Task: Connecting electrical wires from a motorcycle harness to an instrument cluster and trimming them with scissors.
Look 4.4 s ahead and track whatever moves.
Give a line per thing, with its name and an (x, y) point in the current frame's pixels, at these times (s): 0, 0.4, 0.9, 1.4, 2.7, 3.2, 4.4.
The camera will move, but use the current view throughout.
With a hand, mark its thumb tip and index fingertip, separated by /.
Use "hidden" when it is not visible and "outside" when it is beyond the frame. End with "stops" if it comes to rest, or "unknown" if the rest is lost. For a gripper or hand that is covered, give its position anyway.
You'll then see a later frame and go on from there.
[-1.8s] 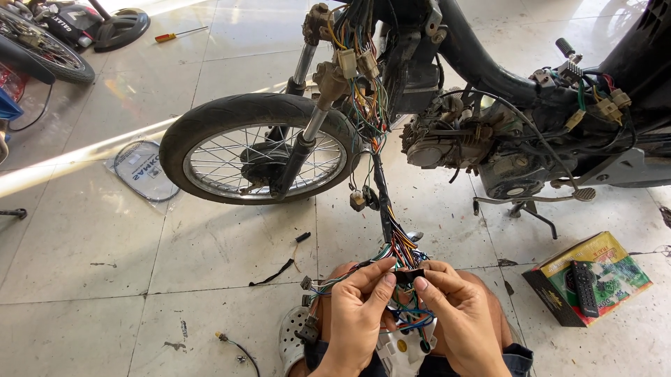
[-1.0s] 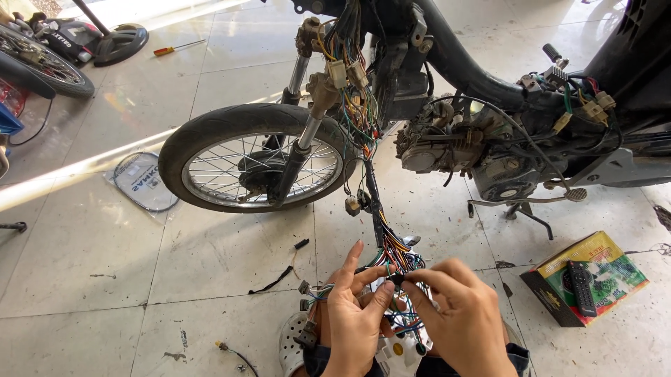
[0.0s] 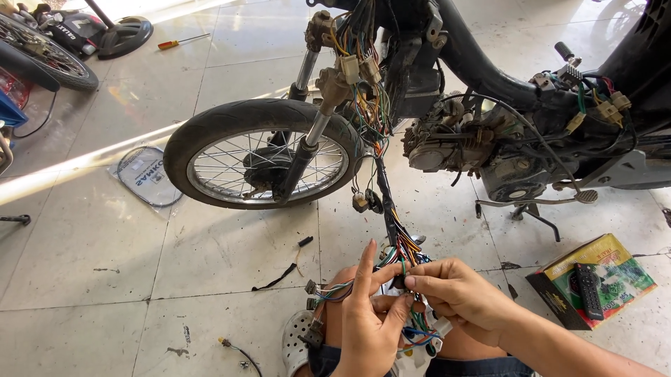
piece of black electrical tape: (399, 282) (402, 283) (401, 283) (409, 283) (404, 282) (406, 285) (411, 289)
left hand: (408, 295)/(370, 242) (396, 280)/(392, 248) (401, 278)/(400, 250) (406, 276)/(395, 260) (409, 292)/(374, 246) (418, 297)/(379, 250) (409, 281)/(395, 265)
right hand: (407, 280)/(404, 291) (408, 281)/(410, 294) (405, 287)/(414, 311) (405, 303)/(416, 280) (417, 283)/(429, 283) (411, 281)/(419, 305) (416, 303)/(424, 304)

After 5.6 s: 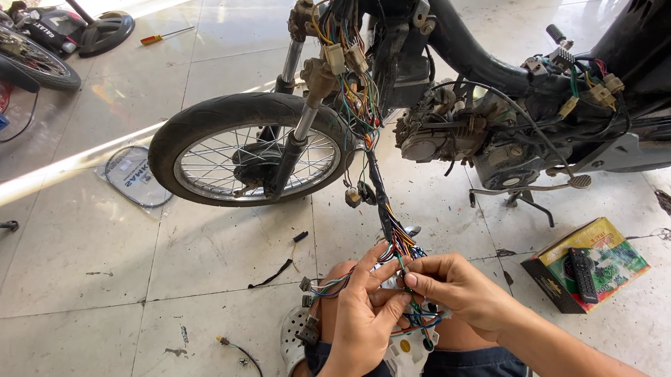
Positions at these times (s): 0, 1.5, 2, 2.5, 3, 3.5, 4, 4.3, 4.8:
multicolored wiring harness: (398, 241) (404, 240) (416, 234) (416, 234) (416, 234) (415, 234) (417, 232) (411, 239) (401, 230)
left hand: (408, 295)/(385, 245) (360, 268)/(369, 279) (370, 285)/(375, 285) (313, 276)/(324, 278) (390, 304)/(382, 274) (389, 293)/(385, 288) (390, 298)/(378, 293) (390, 291)/(392, 271) (391, 285)/(380, 282)

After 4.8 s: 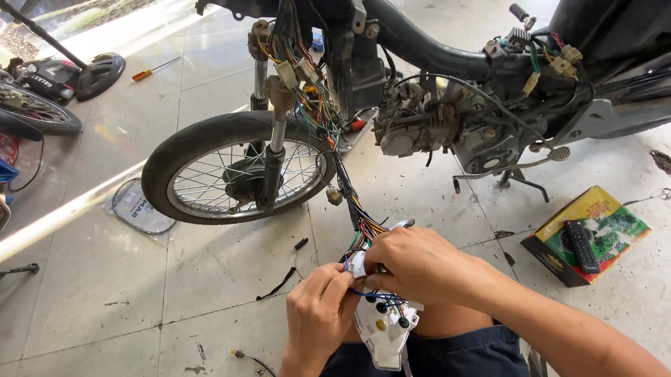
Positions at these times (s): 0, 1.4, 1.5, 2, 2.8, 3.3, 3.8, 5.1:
multicolored wiring harness: (366, 228) (363, 258) (358, 261) (353, 250) (345, 228) (338, 223) (344, 201) (341, 220)
left hand: (360, 281)/(350, 280) (365, 273)/(365, 255) (355, 276)/(359, 258) (340, 252)/(354, 257) (338, 228)/(351, 224) (336, 224)/(342, 213) (335, 208)/(343, 199) (330, 234)/(336, 212)
right hand: (363, 282)/(379, 280) (384, 295)/(379, 293) (386, 293)/(381, 291) (368, 271)/(368, 268) (367, 239)/(364, 236) (354, 234)/(357, 225) (369, 217)/(365, 211) (360, 224)/(363, 221)

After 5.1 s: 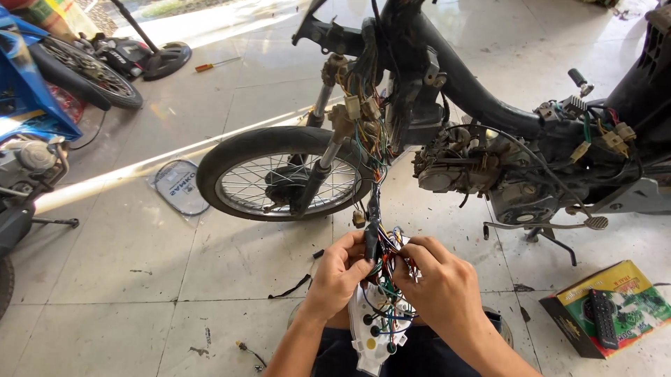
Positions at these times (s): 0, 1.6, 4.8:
multicolored wiring harness: (384, 249) (381, 225) (379, 232)
left hand: (373, 260)/(381, 241) (395, 269)/(386, 274) (374, 235)/(366, 230)

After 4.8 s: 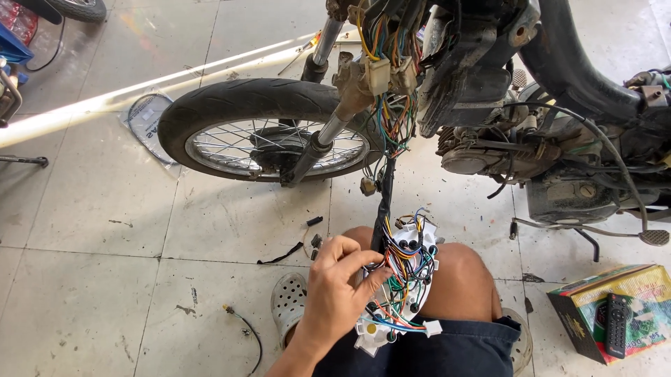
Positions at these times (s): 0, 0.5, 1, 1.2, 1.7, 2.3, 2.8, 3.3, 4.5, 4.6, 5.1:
large metal scissors: hidden (598, 347) (513, 346) (499, 340) (475, 331) (476, 337) (473, 338) (476, 341) (466, 337) stops
white plastic connector with wires: (432, 328) (432, 328) (432, 328) (432, 328) (391, 356) (350, 315) (374, 342) outside (317, 263) (317, 265) (324, 275)
left hand: (391, 271)/(379, 256) (365, 290)/(367, 289) (396, 334)/(377, 330) (407, 345)/(409, 325) (412, 359)/(390, 341) (364, 335)/(360, 308) (367, 333)/(370, 320) (370, 359)/(370, 359) (322, 278)/(319, 258) (320, 280)/(317, 260) (327, 289)/(321, 275)

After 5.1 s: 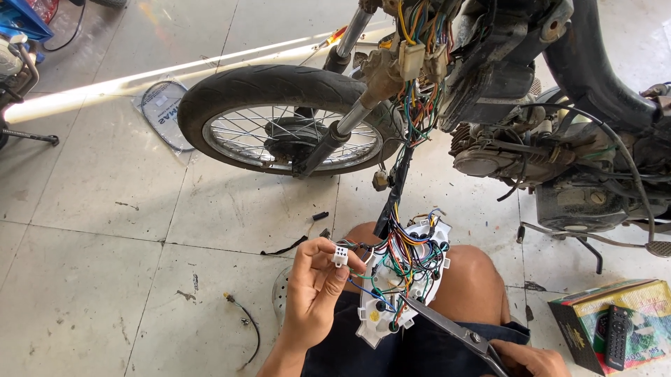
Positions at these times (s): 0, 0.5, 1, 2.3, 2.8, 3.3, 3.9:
large metal scissors: (470, 337) (470, 338) (469, 339) (445, 262) (448, 235) (445, 213) (403, 239)
white plastic connector with wires: (341, 256) (340, 256) (341, 256) (365, 246) (371, 254) (345, 257) hidden
left hand: (344, 268)/(338, 255) (340, 267)/(336, 251) (344, 271)/(339, 255) (376, 273)/(352, 262) (391, 276)/(384, 247) (373, 274)/(364, 235) (369, 282)/(369, 271)
right hand: (484, 376)/(487, 347) outside/(485, 347) outside/(484, 352) (420, 317)/(432, 274) (416, 281)/(436, 260) (416, 260)/(433, 233) (388, 270)/(402, 245)

